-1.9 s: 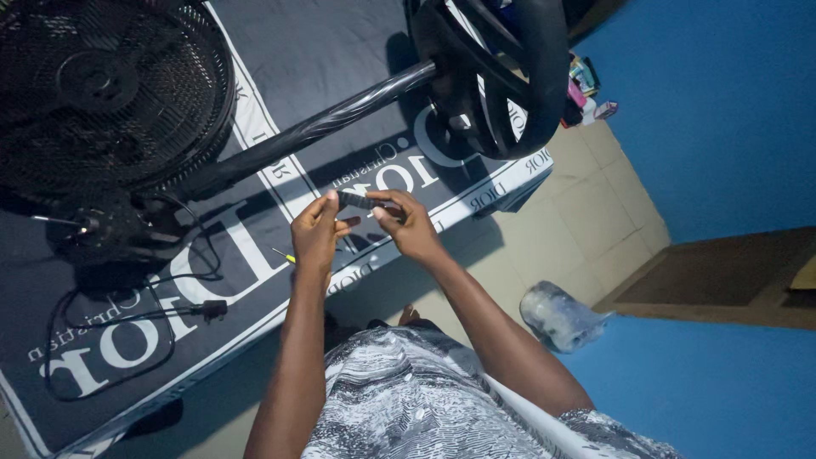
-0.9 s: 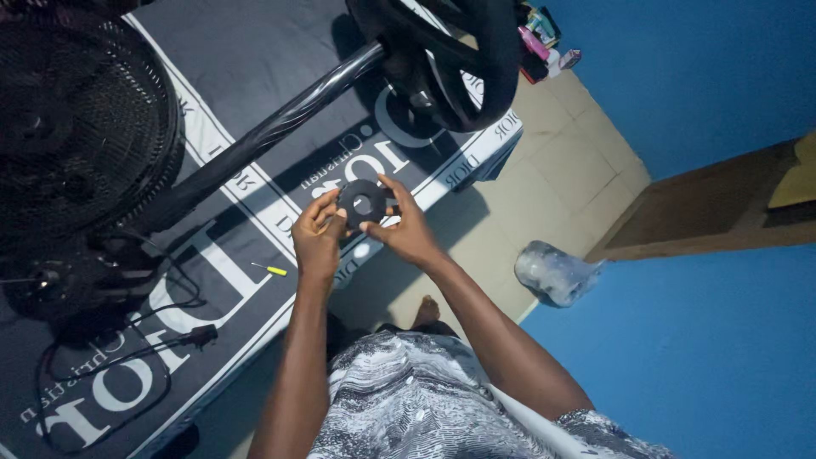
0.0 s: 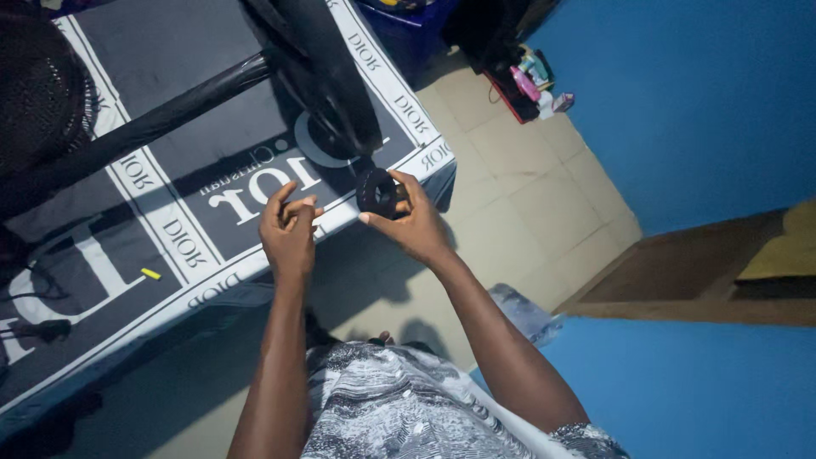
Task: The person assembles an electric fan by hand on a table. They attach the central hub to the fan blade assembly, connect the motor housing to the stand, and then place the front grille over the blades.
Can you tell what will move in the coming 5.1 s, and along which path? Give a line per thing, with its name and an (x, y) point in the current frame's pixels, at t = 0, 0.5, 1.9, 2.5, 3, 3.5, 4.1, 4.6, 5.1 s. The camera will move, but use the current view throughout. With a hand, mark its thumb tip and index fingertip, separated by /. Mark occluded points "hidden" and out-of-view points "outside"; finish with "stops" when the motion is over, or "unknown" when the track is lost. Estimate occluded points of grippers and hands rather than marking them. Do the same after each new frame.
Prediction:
black round ribbed plastic locking nut: (376, 193) (418, 124) (415, 57) (424, 57) (450, 63) (445, 54) (415, 26) (418, 17) (420, 18)
left hand: (310, 201)/(296, 184) (318, 150)/(310, 137) (374, 37)/(338, 30) (432, 38)/(404, 23) (459, 48)/(433, 20) (457, 38)/(433, 6) (483, 52)/outside (472, 32)/outside (476, 36)/outside
right hand: (364, 218)/(388, 173) (408, 145)/(429, 110) (425, 77)/(410, 46) (437, 76)/(415, 46) (467, 79)/(441, 55) (463, 74)/(435, 40) (423, 48)/(400, 1) (424, 40)/outside (423, 36)/outside

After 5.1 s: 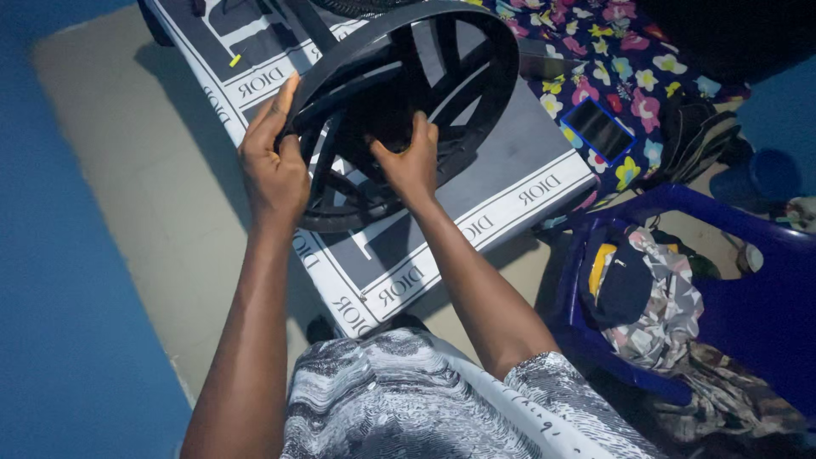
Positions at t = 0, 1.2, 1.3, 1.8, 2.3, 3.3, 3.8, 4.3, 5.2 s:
black round ribbed plastic locking nut: (393, 131) (430, 206) (438, 206) (429, 188) (423, 202) (412, 205) (415, 190) (418, 146) (413, 146)
left hand: (287, 135)/(294, 79) (401, 199)/(409, 188) (409, 196)/(413, 185) (397, 186)/(410, 179) (403, 202)/(402, 194) (392, 200)/(393, 199) (407, 191)/(401, 187) (374, 160)/(338, 103) (366, 160)/(335, 97)
right hand: (371, 138)/(415, 106) (456, 184)/(408, 195) (463, 181)/(417, 193) (426, 211)/(430, 166) (432, 209)/(432, 188) (414, 191)/(411, 189) (415, 226)/(425, 151) (393, 155)/(432, 122) (390, 152)/(432, 123)

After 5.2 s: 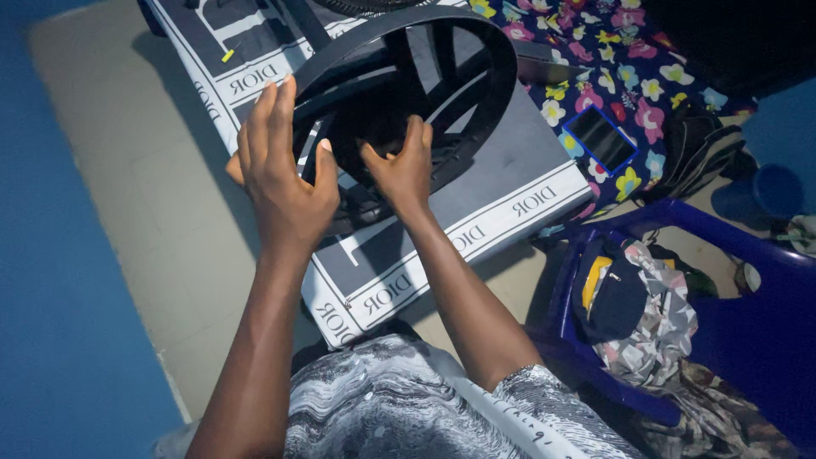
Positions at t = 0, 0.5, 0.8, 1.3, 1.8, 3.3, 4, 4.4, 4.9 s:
left hand: (324, 153)/(288, 84) (303, 159)/(290, 87) (294, 164)/(294, 92) (296, 162)/(292, 93) (296, 161)/(279, 91) (305, 164)/(266, 87) (308, 165)/(272, 89) (306, 167)/(266, 90) (307, 167)/(266, 93)
right hand: (361, 143)/(408, 115) (363, 143)/(403, 113) (368, 136)/(411, 103) (367, 149)/(398, 132) (363, 141)/(389, 133) (372, 160)/(394, 140) (360, 149)/(400, 116) (378, 125)/(415, 122) (371, 128)/(391, 130)

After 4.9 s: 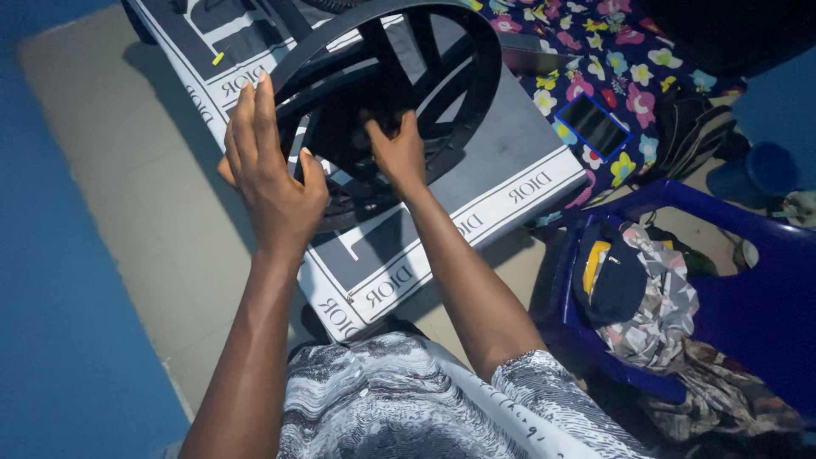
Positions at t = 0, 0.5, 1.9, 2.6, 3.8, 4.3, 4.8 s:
right hand: (367, 121)/(387, 124) (352, 138)/(388, 104) (372, 117)/(398, 108) (370, 116)/(392, 114) (366, 120)/(393, 113) (353, 132)/(396, 106) (343, 147)/(393, 111)

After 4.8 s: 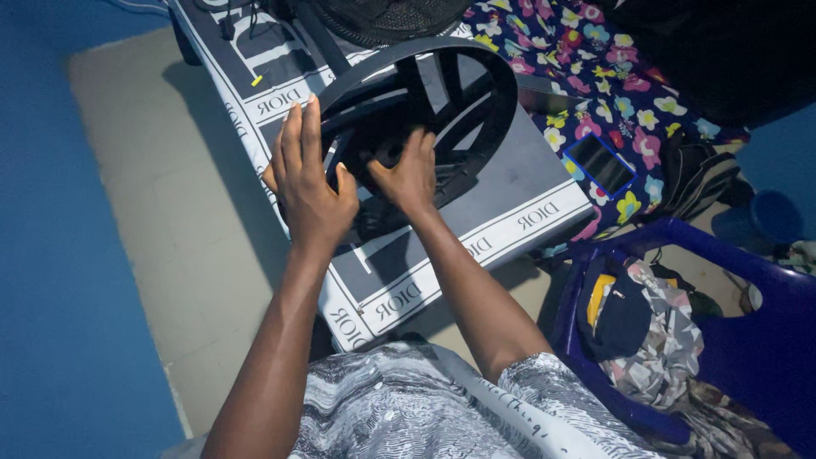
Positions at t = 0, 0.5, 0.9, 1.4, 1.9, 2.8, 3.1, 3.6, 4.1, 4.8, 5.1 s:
left hand: (342, 171)/(309, 101) (338, 176)/(305, 105) (339, 178)/(306, 108) (337, 177)/(305, 107) (333, 178)/(303, 107) (356, 157)/(346, 84) (355, 161)/(347, 87) (355, 163)/(346, 89) (352, 163)/(346, 89) (357, 169)/(345, 93) (354, 166)/(353, 93)
right hand: (370, 160)/(418, 130) (401, 137)/(385, 156) (373, 166)/(412, 133) (375, 146)/(417, 131) (399, 131)/(385, 160) (405, 129)/(392, 153) (376, 164)/(412, 137) (384, 149)/(407, 135) (373, 151)/(405, 138) (367, 162)/(413, 130) (369, 160)/(416, 130)

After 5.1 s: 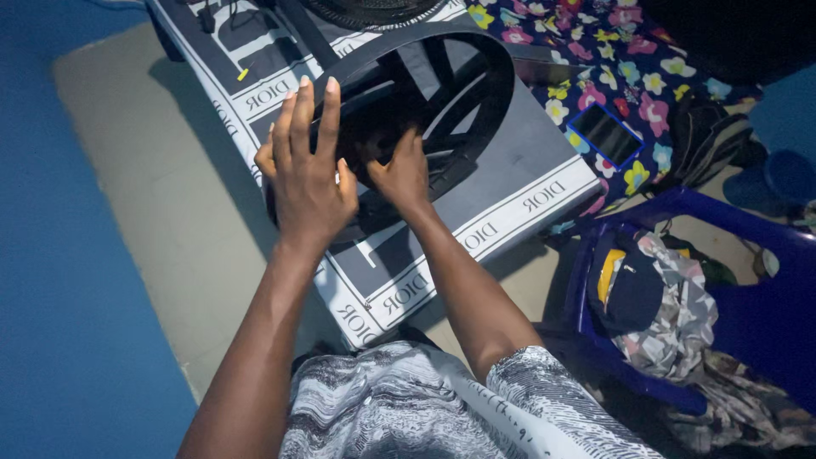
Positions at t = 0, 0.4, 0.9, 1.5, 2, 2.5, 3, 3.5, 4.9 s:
black round ribbed plastic locking nut: (383, 147) (385, 139) (384, 133) (378, 134) (380, 133) (385, 131) (375, 133) (379, 134) (398, 155)
left hand: (341, 164)/(332, 89) (335, 171)/(328, 90) (332, 176)/(319, 92) (333, 180)/(320, 94) (339, 180)/(321, 95) (341, 184)/(323, 99) (338, 187)/(322, 100) (338, 187)/(320, 102) (318, 204)/(269, 150)
right hand: (365, 154)/(414, 122) (371, 144)/(408, 119) (362, 125)/(410, 123) (360, 125)/(390, 127) (363, 120)/(402, 134) (373, 116)/(401, 137) (310, 140)/(375, 114) (347, 125)/(392, 132) (379, 166)/(418, 133)

